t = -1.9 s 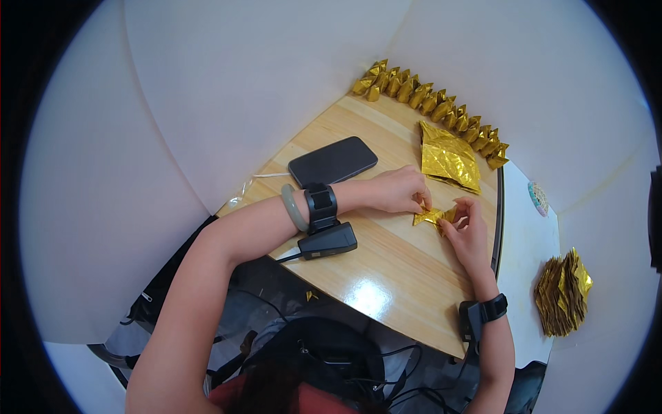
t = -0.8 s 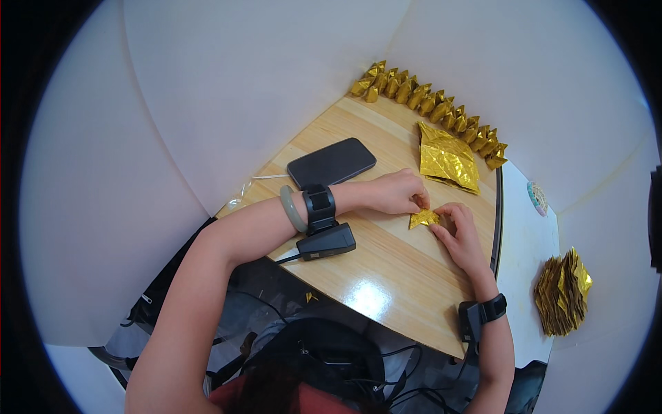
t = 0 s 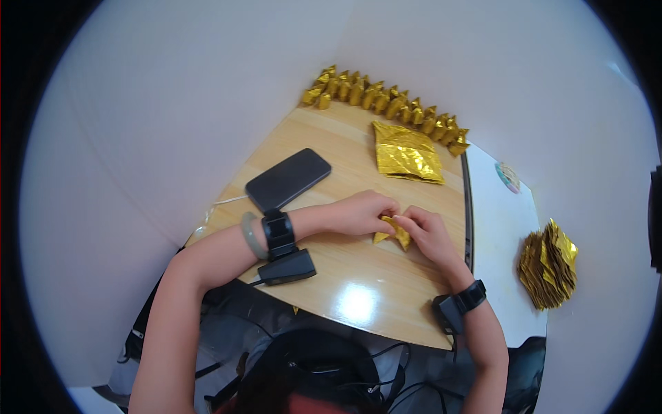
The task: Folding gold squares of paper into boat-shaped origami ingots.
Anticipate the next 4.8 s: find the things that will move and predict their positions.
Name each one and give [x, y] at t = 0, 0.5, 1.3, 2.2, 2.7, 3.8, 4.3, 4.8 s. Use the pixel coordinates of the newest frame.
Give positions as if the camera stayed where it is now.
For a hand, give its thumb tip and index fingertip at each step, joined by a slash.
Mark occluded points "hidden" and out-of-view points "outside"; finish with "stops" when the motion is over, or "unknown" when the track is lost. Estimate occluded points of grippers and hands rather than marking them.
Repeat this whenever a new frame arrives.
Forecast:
gold paper ingot: [393, 231] [394, 211] [399, 209] [412, 206] [417, 206] [390, 226] stops
left hand: [393, 234]/[393, 223] [393, 212]/[390, 211] [396, 206]/[396, 199] [403, 194]/[406, 190] [404, 193]/[405, 190] [395, 217]/[396, 214] [405, 213]/[388, 224] [405, 214]/[387, 220]
right hand: [396, 219]/[400, 227] [402, 209]/[401, 223] [404, 213]/[404, 223] [423, 200]/[404, 195] [428, 196]/[408, 195] [404, 216]/[405, 212] [415, 222]/[411, 218] [408, 223]/[408, 219]

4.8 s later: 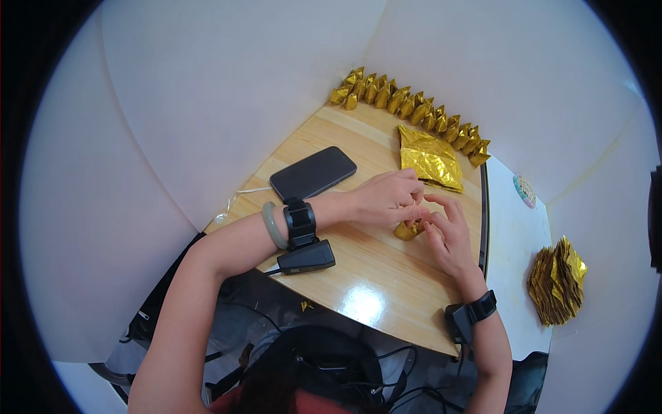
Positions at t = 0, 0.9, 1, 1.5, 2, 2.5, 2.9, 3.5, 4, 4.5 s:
gold paper ingot: [409, 229] hidden hidden hidden [351, 77] stops
gold foil paper sheet: [430, 160] [430, 160] [430, 160] [430, 160] [430, 160] [437, 181] [432, 189] [432, 187] [439, 183] [443, 169]
left hand: [424, 217]/[405, 222] [350, 78]/[349, 76] [343, 84]/[344, 81] [343, 91]/[340, 88] [417, 151]/[415, 131] [420, 219]/[426, 173] [410, 233]/[422, 194] [410, 220]/[419, 197] [407, 202]/[423, 176] [427, 174]/[423, 169]
right hand: [426, 227]/[426, 223] [414, 221]/[415, 209] [412, 223]/[412, 212] [405, 230]/[405, 223] [406, 230]/[406, 224] [426, 215]/[435, 197] [421, 221]/[436, 199] [436, 216]/[435, 204] [444, 210]/[442, 204] [474, 198]/[482, 187]

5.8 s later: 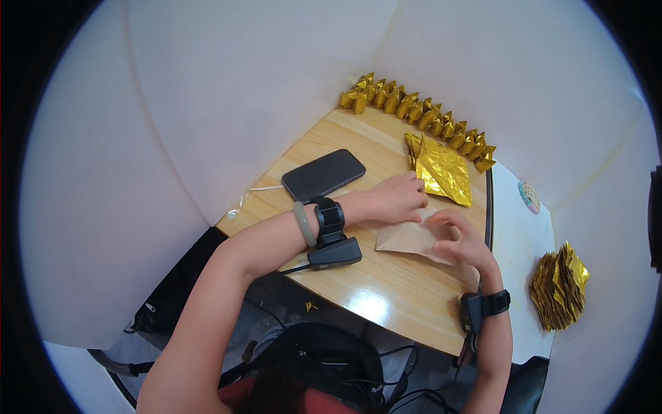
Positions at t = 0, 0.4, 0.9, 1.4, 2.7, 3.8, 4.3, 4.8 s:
gold foil paper sheet: [419, 235] [420, 215] [432, 213] [428, 200] [431, 212] [421, 208] [430, 220] [430, 225]
left hand: [416, 223]/[421, 208] [415, 206]/[414, 197] [438, 191]/[440, 192] [423, 242]/[436, 216] [405, 229]/[422, 225] [409, 251]/[428, 236] [410, 243]/[413, 229] [408, 232]/[416, 225]
right hand: [433, 248]/[433, 215] [432, 244]/[430, 214] [442, 229]/[450, 202] [421, 239]/[438, 200] [451, 234]/[446, 214] [436, 232]/[440, 219] [431, 244]/[435, 234] [456, 227]/[454, 217]

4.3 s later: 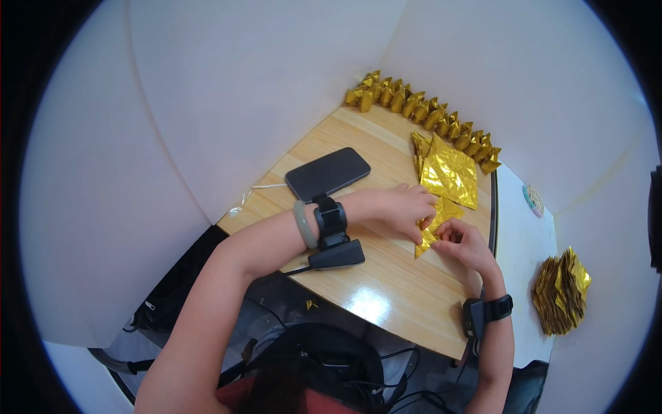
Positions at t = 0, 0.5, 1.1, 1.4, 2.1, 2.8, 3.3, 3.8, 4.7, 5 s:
left hand: [415, 245]/[418, 231] [413, 234]/[420, 227] [411, 241]/[420, 226] [414, 232]/[426, 220] [428, 254]/[437, 216] [431, 255]/[442, 220] [422, 254]/[433, 212] [415, 254]/[411, 205] [413, 231]/[424, 218] [423, 219]/[423, 213]
right hand: [435, 246]/[439, 236] [461, 230]/[459, 220] [442, 240]/[450, 221] [443, 242]/[451, 230] [448, 236]/[447, 214] [430, 245]/[450, 209] [425, 247]/[442, 205] [429, 245]/[451, 210] [434, 242]/[438, 223] [441, 239]/[442, 223]

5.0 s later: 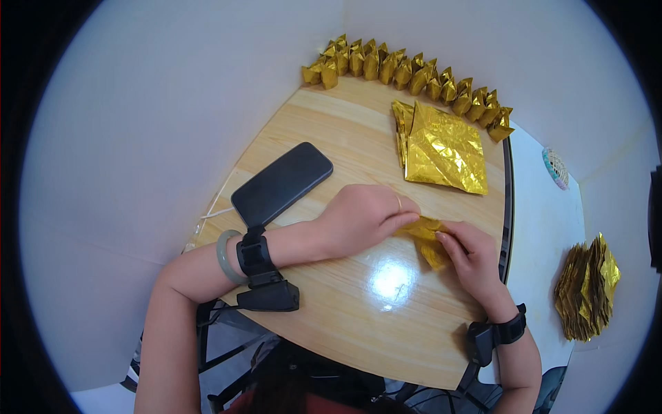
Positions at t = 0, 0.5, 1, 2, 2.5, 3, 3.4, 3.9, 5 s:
gold foil paper sheet: [427, 236] [425, 230] [415, 216] [413, 228] [418, 223] [419, 226] [418, 229] [419, 213] [420, 225]
left hand: [409, 223]/[411, 212] [388, 203]/[396, 192] [386, 203]/[393, 201] [396, 245]/[410, 214] [399, 239]/[402, 220] [409, 214]/[411, 201] [404, 184]/[419, 197] [392, 156]/[421, 169] [393, 231]/[410, 225]
right hand: [438, 242]/[439, 221] [461, 255]/[442, 223] [440, 235]/[441, 225] [427, 251]/[437, 232] [436, 243]/[439, 237] [442, 239]/[445, 234] [451, 242]/[453, 236] [450, 245]/[451, 238] [443, 239]/[445, 233]

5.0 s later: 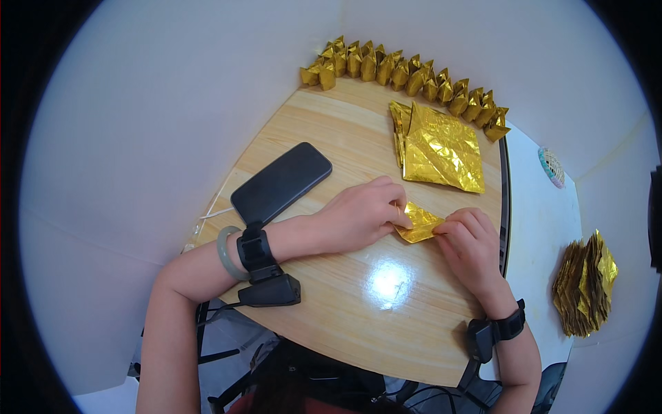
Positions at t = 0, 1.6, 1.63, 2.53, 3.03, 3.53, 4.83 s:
right hand: [441, 237]/[443, 232] [430, 241]/[437, 231] [431, 241]/[437, 231] [438, 231]/[440, 217] [414, 264]/[421, 210] [440, 227]/[448, 202] [433, 237]/[435, 215]

